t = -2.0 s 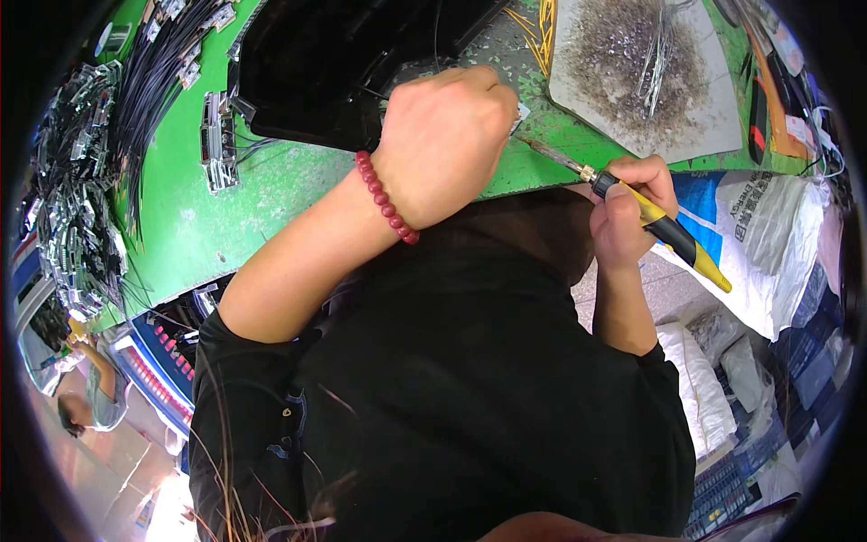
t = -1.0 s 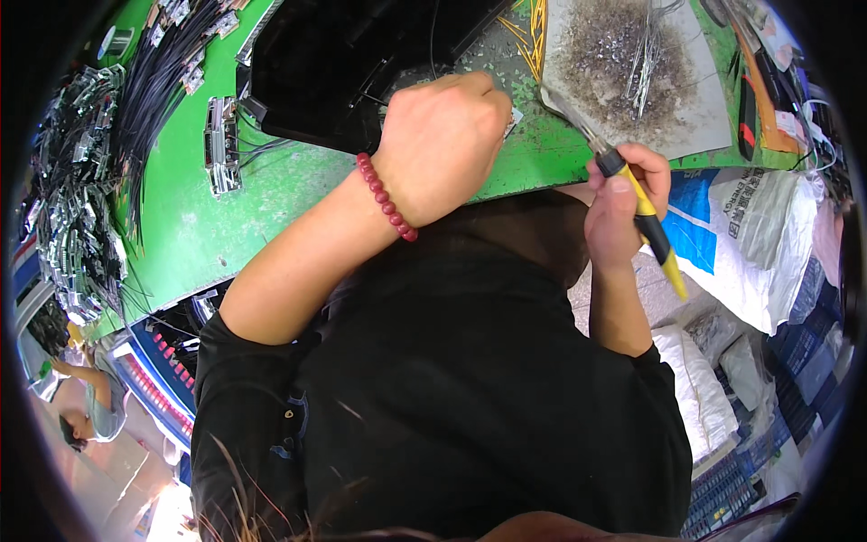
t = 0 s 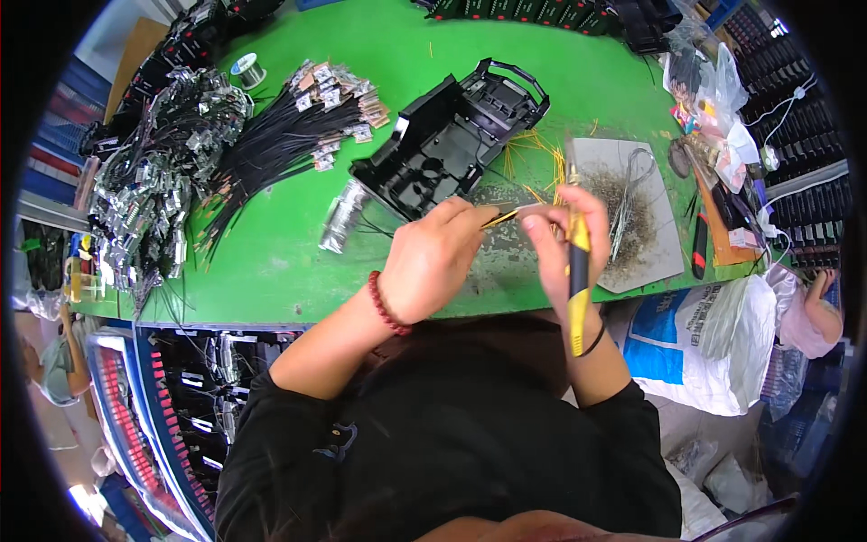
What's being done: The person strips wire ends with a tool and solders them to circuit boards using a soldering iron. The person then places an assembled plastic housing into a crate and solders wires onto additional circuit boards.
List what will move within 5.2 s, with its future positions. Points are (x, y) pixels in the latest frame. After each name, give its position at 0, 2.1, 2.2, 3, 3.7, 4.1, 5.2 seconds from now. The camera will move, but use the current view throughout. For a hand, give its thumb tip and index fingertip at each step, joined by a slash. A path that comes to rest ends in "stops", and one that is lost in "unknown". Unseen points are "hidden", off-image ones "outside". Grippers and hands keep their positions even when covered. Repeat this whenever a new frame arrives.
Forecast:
yellow and black soldering iron: (578, 247) (525, 278) (522, 278) (526, 281) (527, 283) (528, 278) (525, 265)
black plastic housing assembly: (447, 140) outside outside outside hidden hidden hidden
left hand: (473, 238)/(484, 214) outside outside (291, 541)/(295, 540) outside (255, 263)/(253, 257) (349, 158)/(350, 154)
right hand: (528, 223)/(556, 192) (470, 256)/(461, 234) (469, 260)/(460, 240) (487, 256)/(480, 232) (493, 243)/(489, 222) (501, 260)/(505, 241) (495, 254)/(501, 235)

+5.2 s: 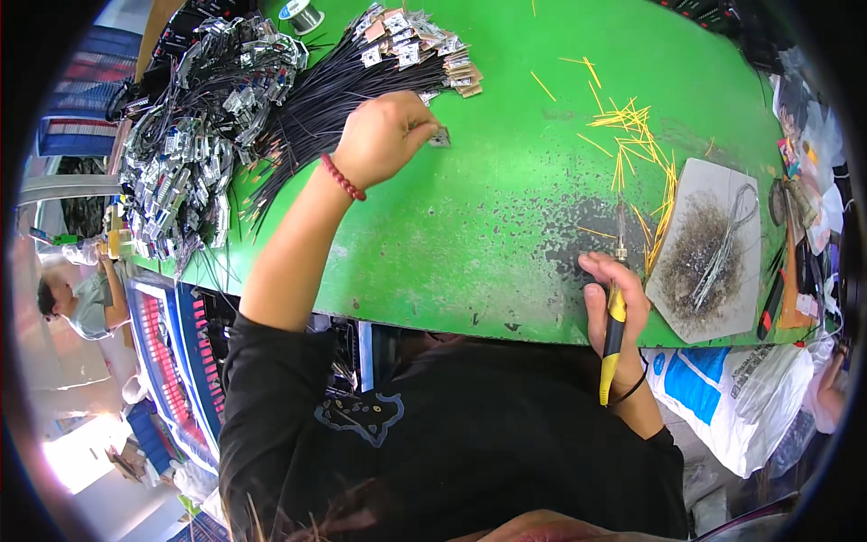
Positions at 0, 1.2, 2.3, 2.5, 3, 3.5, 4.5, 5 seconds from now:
yellow and black soldering iron: (616, 305) (613, 300) (625, 317) (635, 322) (659, 325) (716, 375) (669, 347) (647, 342)
small circuit board with black cable: hidden hidden (566, 265) (596, 294) (589, 275) stops
short yellow wire: hidden hidden (597, 232) (597, 232) (597, 232) (602, 234) (569, 281) (576, 279)
left hand: (426, 127)/(428, 122) (417, 97)/(415, 93) (533, 262)/(567, 241) (548, 302)/(572, 287) (555, 253)/(556, 244) (589, 237)/(588, 232) (559, 279)/(561, 277) (563, 277)/(561, 279)
right hand: (588, 283)/(599, 262) (586, 277)/(597, 256) (586, 295)/(609, 263) (596, 299)/(621, 274) (634, 297)/(652, 274) (723, 377)/(724, 337) (655, 341)/(660, 324) (628, 330)/(638, 319)

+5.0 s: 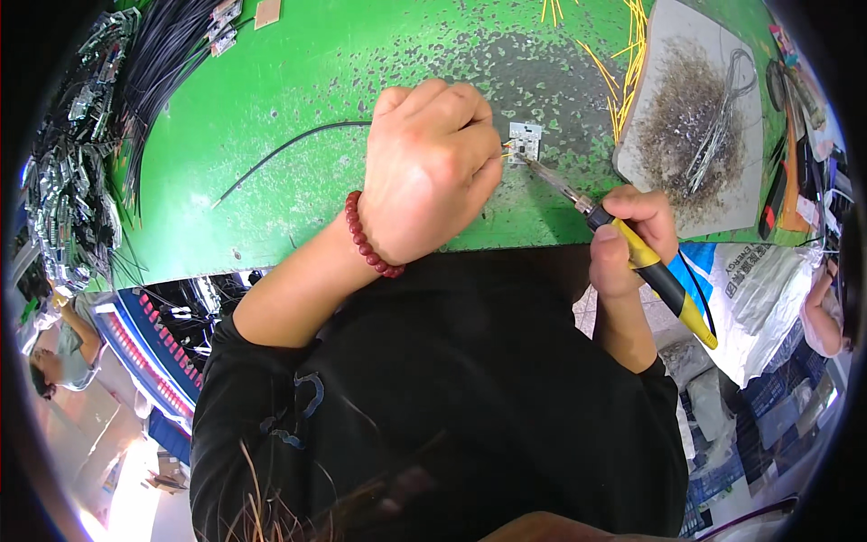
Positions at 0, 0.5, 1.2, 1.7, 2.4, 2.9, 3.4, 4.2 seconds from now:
yellow and black soldering iron: (629, 243) (675, 267) (700, 282) (700, 282) (706, 292) (710, 287) (655, 268) (632, 255)
short yellow wire: (505, 154) (505, 154) (479, 163) stops
short yellow wire: hidden hidden hidden (561, 25) (556, 50) (552, 73) (498, 155) (510, 147)
left hand: (487, 153)/(482, 157) (483, 153)/(485, 154) (539, 12)/(541, 4) (549, 13)/(540, 5) (555, 10)/(547, 1) (534, 81)/(533, 65) (479, 162)/(481, 159) (491, 155)/(491, 156)
right hand: (597, 226)/(612, 208) (664, 258)/(673, 235) (695, 262)/(699, 247) (697, 267)/(699, 249) (706, 274)/(709, 259) (706, 260)/(712, 254) (639, 256)/(644, 236) (603, 239)/(620, 217)

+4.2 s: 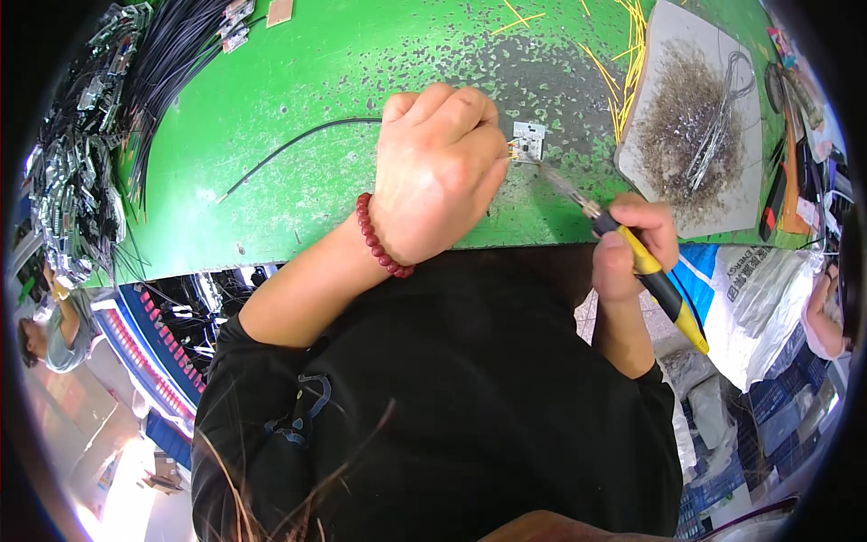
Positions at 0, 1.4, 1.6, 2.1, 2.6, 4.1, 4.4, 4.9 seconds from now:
yellow and black soldering iron: (633, 251) (604, 181) (601, 182) (602, 194) (606, 186) (640, 215) (557, 191) (616, 219)
short yellow wire: (511, 146) (479, 155) (479, 155) (479, 155) (479, 155) (479, 155) (479, 155) hidden
chrome light piece with black wires: hidden hidden hidden hidden hidden hidden (238, 114) (232, 134)
left hand: (492, 154)/(491, 155) (41, 215)/(35, 211) (57, 194)/(50, 182) (48, 209)/(39, 197) unknown
right hand: (603, 236)/(620, 214) (578, 151)/(584, 113) (573, 148)/(576, 111) (570, 155)/(580, 118) (577, 154)/(583, 116) (570, 143)/(588, 119) (525, 161)/(520, 134) (557, 178)/(579, 149)

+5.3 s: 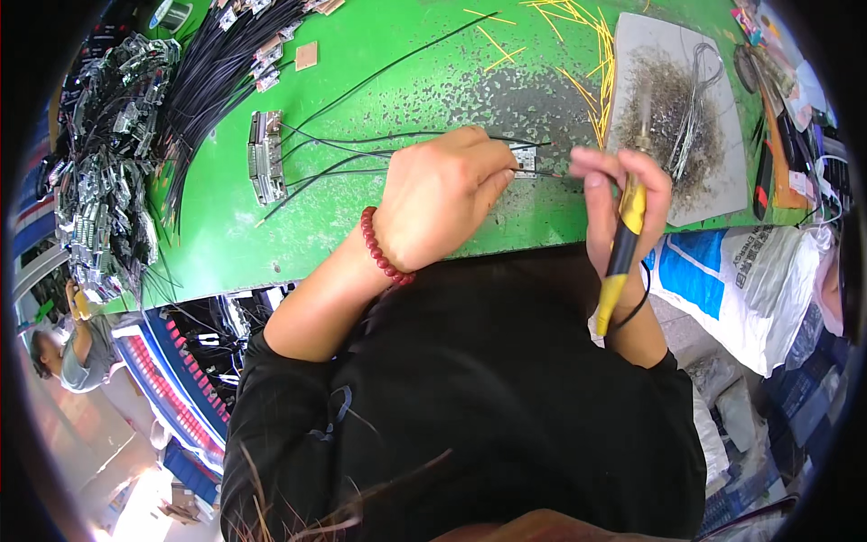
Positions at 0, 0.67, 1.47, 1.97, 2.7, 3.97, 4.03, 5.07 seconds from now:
yellow and black soldering iron: (631, 210) (610, 227) (712, 260) (717, 265) (646, 221) (632, 227) stops
left hand: (506, 177)/(505, 170) (528, 178)/(520, 176) (509, 169)/(512, 166) (506, 168)/(506, 164) (513, 161)/(510, 160) stops
right hand: (588, 176)/(616, 151) (561, 189)/(596, 163) (720, 252)/(704, 208) (708, 238)/(713, 229) (623, 207)/(629, 192) (606, 214)/(618, 199) (605, 214)/(617, 199) (600, 209)/(611, 194)

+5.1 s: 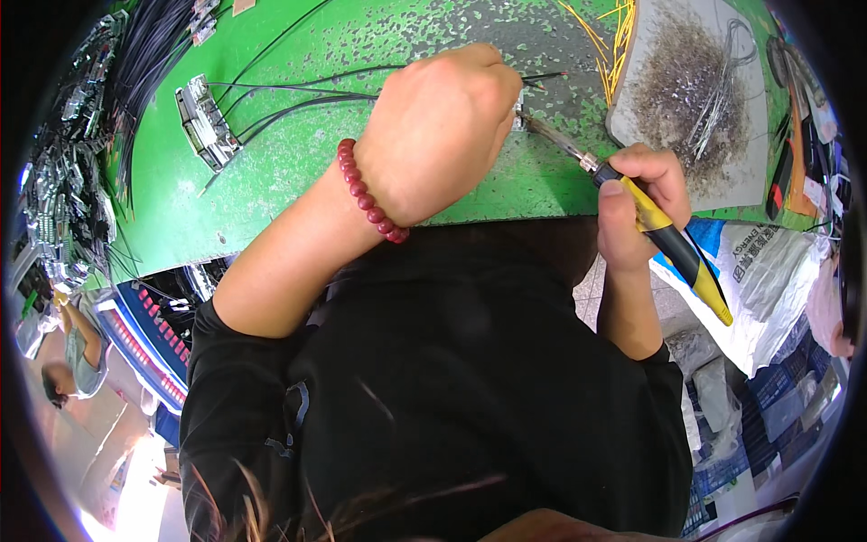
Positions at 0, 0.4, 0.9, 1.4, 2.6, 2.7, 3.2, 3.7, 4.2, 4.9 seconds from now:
yellow and black soldering iron: (635, 205) (652, 215) (626, 218) (641, 222) (659, 186) (651, 188) (652, 199) (651, 200) (663, 209) (643, 207)
left hand: (499, 107)/(492, 101) (500, 108)/(491, 104) (500, 105)/(491, 102) (498, 103)/(492, 102) (528, 115)/(521, 104) (536, 128)/(530, 118) (527, 125)/(520, 118) (528, 130)/(522, 128) (500, 104)/(500, 102) (500, 105)/(501, 105)
right hand: (603, 182)/(619, 166) (630, 197)/(642, 178) (591, 193)/(615, 178) (610, 196)/(633, 181) (584, 127)/(632, 92) (576, 132)/(621, 98) (586, 146)/(632, 113) (582, 146)/(627, 112) (662, 193)/(632, 131) (612, 184)/(629, 167)

